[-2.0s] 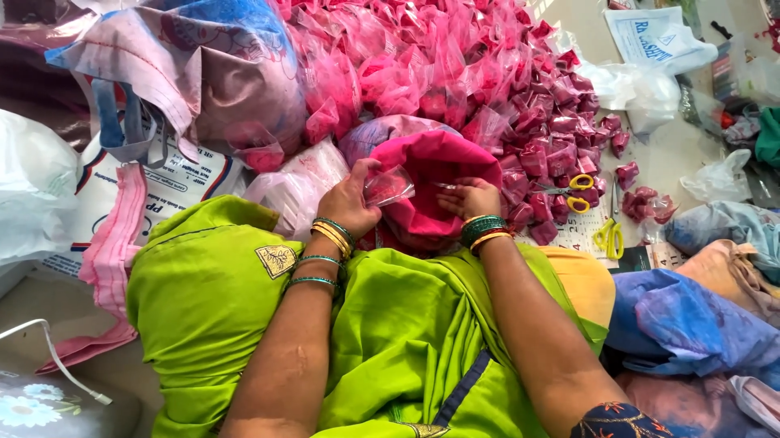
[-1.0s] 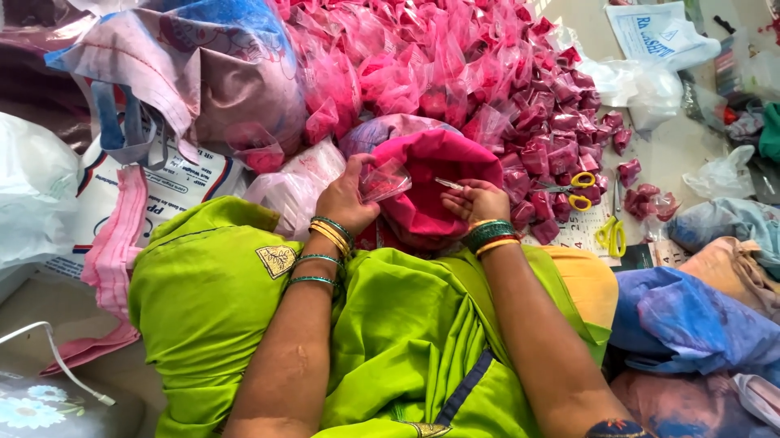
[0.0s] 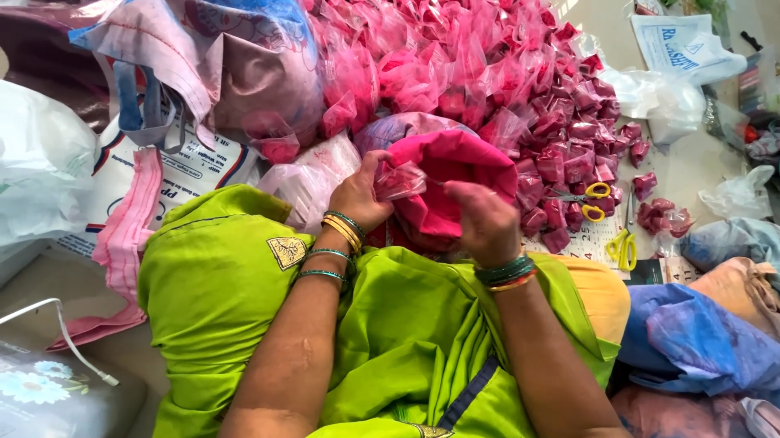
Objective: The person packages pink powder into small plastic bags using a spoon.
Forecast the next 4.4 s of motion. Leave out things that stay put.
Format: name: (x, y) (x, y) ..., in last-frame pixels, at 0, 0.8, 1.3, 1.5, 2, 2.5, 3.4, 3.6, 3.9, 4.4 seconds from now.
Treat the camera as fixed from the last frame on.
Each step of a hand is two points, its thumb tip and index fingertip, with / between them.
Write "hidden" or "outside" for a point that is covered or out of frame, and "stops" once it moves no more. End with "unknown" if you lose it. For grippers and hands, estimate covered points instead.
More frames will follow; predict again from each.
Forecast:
small metal spoon: (431, 181) (468, 189) (458, 189) (460, 183) (427, 181) (477, 182) (466, 184) (472, 179) (470, 169) hidden
left hand: (385, 199)/(385, 156) (387, 198)/(383, 152) (386, 198)/(383, 152) (387, 197)/(383, 150) (385, 195)/(381, 150) (386, 192)/(380, 148) (391, 190)/(385, 147) (392, 191)/(386, 146) (394, 191)/(387, 146) (402, 189)/(395, 151)
right hand: (465, 194)/(452, 181) (482, 191)/(481, 182) (484, 197)/(477, 189) (497, 198)/(488, 189) (465, 196)/(456, 182) (493, 178)/(490, 171) (491, 198)/(485, 187) (503, 198)/(497, 188) (507, 186)/(498, 176) (445, 185)/(420, 164)

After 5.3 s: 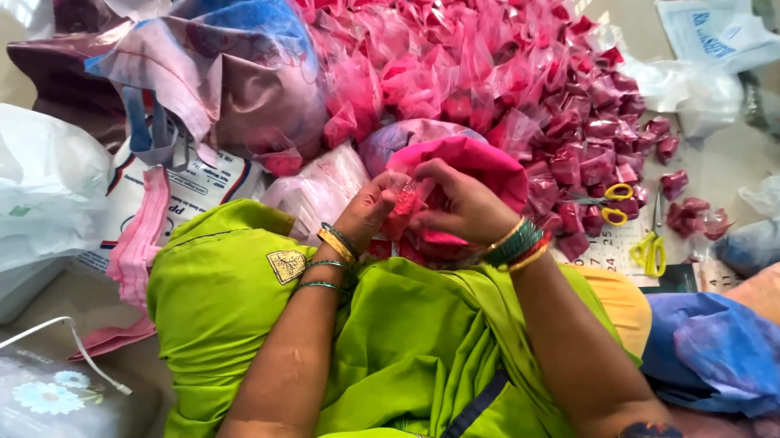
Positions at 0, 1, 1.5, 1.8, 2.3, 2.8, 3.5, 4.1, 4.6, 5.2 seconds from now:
small clear plastic bag: (403, 203) (419, 197) (416, 186) (423, 191) (419, 183) (411, 182) (387, 184) (388, 190) (388, 187) (395, 184)
left hand: (386, 194)/(411, 184) (411, 213)/(421, 212) (408, 211)/(421, 210) (387, 185)/(422, 193) (412, 208)/(402, 183) (394, 192)/(399, 176) (330, 171)/(375, 174) (349, 175)/(364, 180) (349, 174)/(364, 179) (359, 168)/(369, 180)
right hand: (416, 223)/(414, 179) (433, 210)/(424, 195) (440, 199)/(435, 191) (470, 189)/(451, 187) (467, 181)/(448, 175) (439, 184)/(438, 174) (474, 224)/(485, 212) (476, 212)/(469, 208) (471, 214)/(469, 207) (512, 214)/(505, 207)

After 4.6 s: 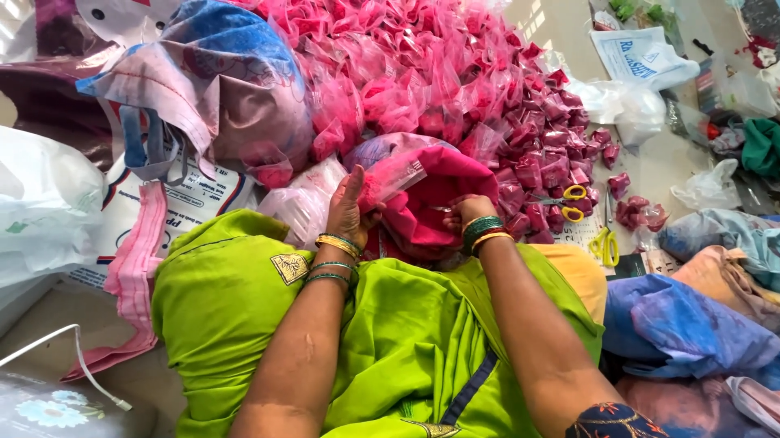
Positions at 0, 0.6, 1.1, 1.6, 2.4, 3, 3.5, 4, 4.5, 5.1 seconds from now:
small metal spoon: (441, 208) (464, 192) (461, 167) (471, 145) (471, 208) (471, 208) (471, 208) hidden hidden hidden
small clear plastic bag: (390, 180) (394, 178) (400, 176) (392, 177) (452, 167) hidden hidden hidden hidden (509, 131)
small clear plastic bag: hidden hidden hidden hidden hidden hidden hidden hidden (385, 204) (430, 197)
left hand: (356, 168)/(366, 176) (363, 164)/(368, 177) (368, 165)/(374, 176) (340, 161)/(371, 172) (398, 183)/(400, 165) (324, 160)/(306, 152) (286, 208)/(284, 209) (283, 203)/(271, 194) (377, 219)/(371, 201) (421, 215)/(419, 211)
right hand: (454, 208)/(451, 202) (494, 200)/(487, 195) (495, 173)/(487, 167) (506, 167)/(493, 146) (465, 162)/(460, 157) (517, 129)/(519, 127) (512, 119)/(524, 96) (449, 178)/(445, 168) (454, 184)/(443, 162) (456, 172)/(455, 157)

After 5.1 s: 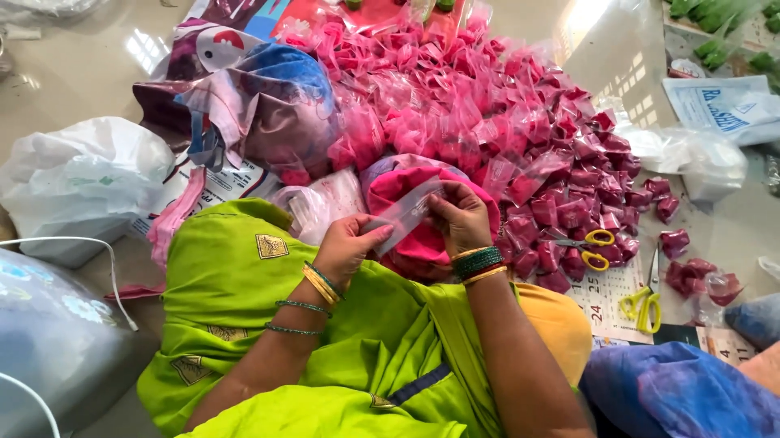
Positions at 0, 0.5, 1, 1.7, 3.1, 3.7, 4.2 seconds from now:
small clear plastic bag: (403, 215) (397, 205) (359, 226) (365, 239) (385, 236) (399, 231) (394, 226)
left hand: (388, 229)/(392, 227) (374, 210)/(375, 220) (356, 206)/(341, 224) (365, 229)/(371, 236) (382, 262)/(398, 202) (399, 245)/(400, 216) (396, 235)/(392, 226)
right hand: (435, 197)/(437, 183) (429, 195)/(432, 203) (399, 218)/(396, 195) (375, 251)/(367, 236) (387, 261)/(375, 242) (398, 256)/(382, 237) (398, 241)/(391, 220)

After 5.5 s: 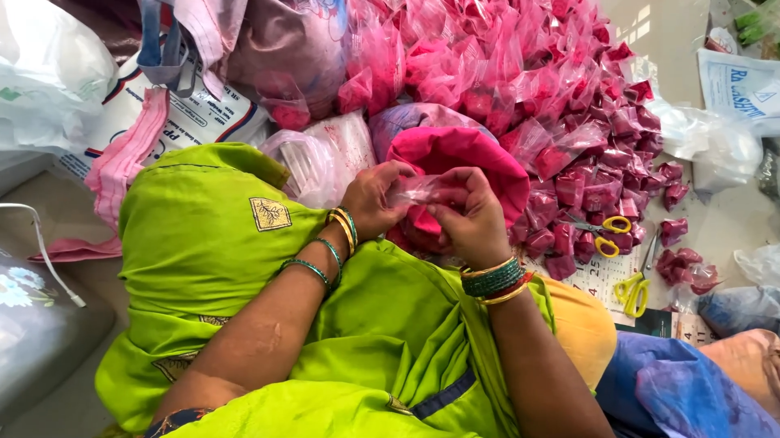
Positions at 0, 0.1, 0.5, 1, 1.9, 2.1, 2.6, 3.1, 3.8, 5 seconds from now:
small metal spoon: hidden hidden hidden hidden (467, 224) (460, 219) (475, 209) (471, 203) (465, 191) (488, 204)
small clear plastic bag: (420, 192) (421, 194) (413, 196) (417, 199) (413, 192) (394, 175) (389, 180) (390, 179) (397, 173) (400, 170)
left hand: (408, 205)/(414, 173) (409, 206)/(413, 173) (411, 210)/(413, 170) (424, 217)/(427, 163) (412, 212)/(411, 164) (404, 196)/(394, 149) (399, 200)/(390, 155) (394, 196)/(387, 152) (382, 191)/(385, 148) (383, 187)/(382, 143)
right hand: (431, 205)/(443, 179) (434, 206)/(444, 184) (421, 223)/(420, 196) (431, 236)/(420, 222) (487, 192)/(500, 200) (462, 231)/(489, 233) (485, 220)/(489, 220) (475, 203)/(471, 197) (500, 212)/(494, 206) (517, 218)/(512, 208)

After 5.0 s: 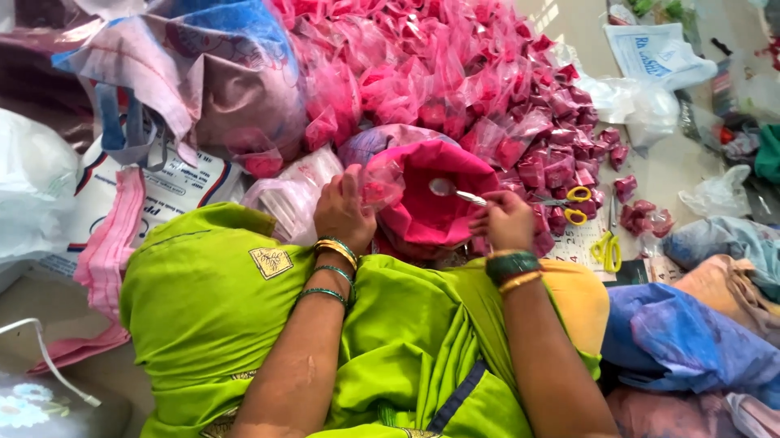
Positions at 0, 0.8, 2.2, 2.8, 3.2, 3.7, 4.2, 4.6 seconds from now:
small metal spoon: (463, 195) (440, 195) (461, 184) (442, 194) (464, 191) (409, 189) (465, 186) (451, 191)
right hand: (490, 199)/(483, 192) (466, 203)/(457, 196) (467, 180)/(461, 175) (468, 204)/(461, 196) (501, 206)/(491, 198) (445, 206)/(432, 187) (475, 188)/(470, 181) (460, 191)/(458, 184)

